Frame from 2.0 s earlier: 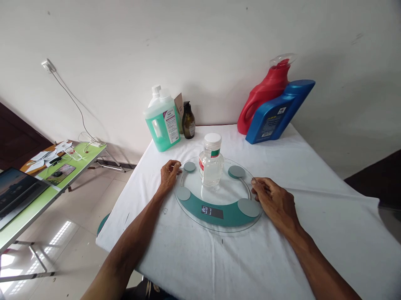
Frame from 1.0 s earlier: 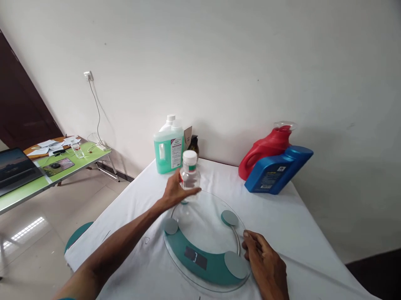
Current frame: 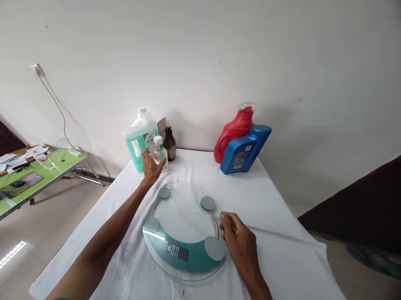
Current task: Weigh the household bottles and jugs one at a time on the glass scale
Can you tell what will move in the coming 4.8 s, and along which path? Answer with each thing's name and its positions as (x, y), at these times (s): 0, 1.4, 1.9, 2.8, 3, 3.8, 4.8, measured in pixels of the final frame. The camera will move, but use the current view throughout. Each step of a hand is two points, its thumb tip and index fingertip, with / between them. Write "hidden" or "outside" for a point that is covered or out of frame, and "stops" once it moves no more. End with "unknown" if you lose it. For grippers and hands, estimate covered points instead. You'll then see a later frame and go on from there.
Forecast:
red detergent jug: (234, 133) (204, 134) (179, 179) (187, 185) stops
left hand: (166, 159)/(152, 149) (210, 132)/(198, 140) (167, 174)/(155, 185) (141, 172)/(146, 188) (144, 178)/(143, 193) (153, 184)/(148, 196) (154, 185)/(148, 196)

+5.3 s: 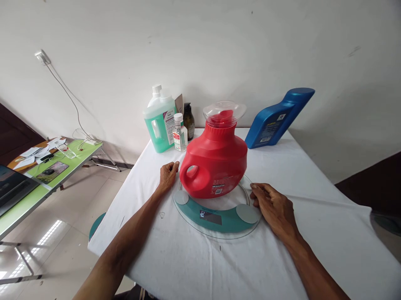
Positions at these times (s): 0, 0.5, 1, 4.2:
left hand: (179, 162)/(173, 173) (179, 162)/(173, 173) (179, 162)/(173, 173) (150, 137)/(138, 134)

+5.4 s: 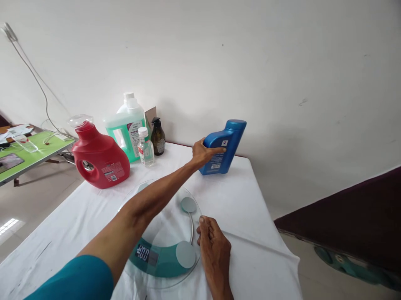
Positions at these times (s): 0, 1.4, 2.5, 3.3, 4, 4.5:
blue motor oil bottle: (221, 150) (158, 194) (174, 188) stops
left hand: (229, 150)/(216, 143) (120, 181)/(137, 182) (126, 181)/(133, 189) (127, 183)/(133, 188) stops
right hand: (202, 218)/(197, 226) (194, 218)/(194, 226) stops

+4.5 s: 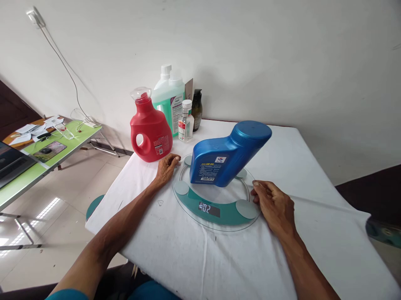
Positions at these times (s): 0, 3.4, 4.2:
red detergent jug: (151, 132) (151, 134) (182, 130)
left hand: (179, 157)/(180, 161) (141, 127)/(136, 142) (157, 114)/(149, 140)

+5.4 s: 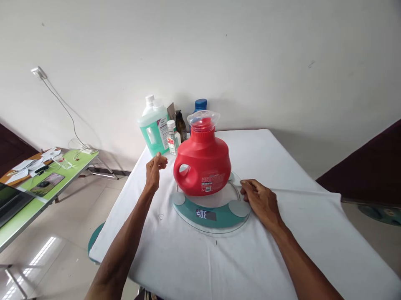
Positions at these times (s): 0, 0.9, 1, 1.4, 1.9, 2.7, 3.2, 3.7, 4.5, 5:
left hand: (160, 153)/(166, 165) (169, 169)/(166, 179) (169, 169)/(166, 179) (169, 169)/(167, 179) (169, 170)/(166, 179) (166, 168)/(165, 179) (164, 166)/(164, 177) (163, 165)/(164, 176) (158, 159)/(164, 167) (192, 158)/(183, 171)

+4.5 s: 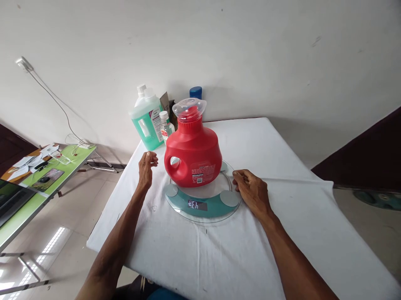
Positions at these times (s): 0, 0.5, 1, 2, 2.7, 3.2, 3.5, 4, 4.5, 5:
red detergent jug: (193, 152) (193, 153) (218, 111) (246, 100) stops
blue motor oil bottle: (196, 93) (196, 93) (196, 93) (196, 93) (196, 109) (199, 122) (195, 146) (198, 156) (202, 156) (202, 156)
left hand: (149, 152)/(156, 160) (179, 150)/(174, 164) (207, 97)/(192, 121) (243, 96)/(233, 107) (199, 114)/(190, 114) (204, 124)/(192, 121) (197, 150)/(186, 143) (197, 168)/(188, 154) (148, 156)/(156, 163) (158, 160)/(160, 169)
right hand: (233, 172)/(232, 177) (234, 170)/(232, 177) (243, 168)/(236, 180) (239, 174)/(235, 180) (239, 173)/(235, 180) (237, 170)/(234, 179) (234, 171)/(233, 179) (232, 173)/(232, 179) stops

